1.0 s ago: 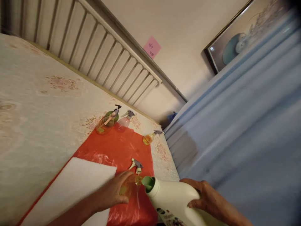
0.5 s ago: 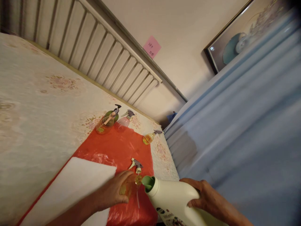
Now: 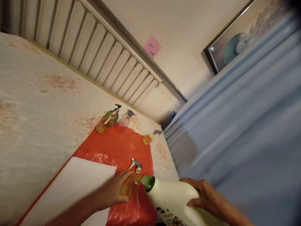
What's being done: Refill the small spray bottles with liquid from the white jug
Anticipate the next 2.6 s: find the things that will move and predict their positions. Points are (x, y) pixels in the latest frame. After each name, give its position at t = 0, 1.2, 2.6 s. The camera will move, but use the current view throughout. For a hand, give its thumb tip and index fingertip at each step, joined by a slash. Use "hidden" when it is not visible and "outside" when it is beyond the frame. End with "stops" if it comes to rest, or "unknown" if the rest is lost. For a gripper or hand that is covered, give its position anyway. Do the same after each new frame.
white plastic jug with green spout: (176, 202) (177, 202) (185, 209)
right hand: (186, 204)/(179, 191) (186, 204)/(179, 189) (186, 204)/(178, 184)

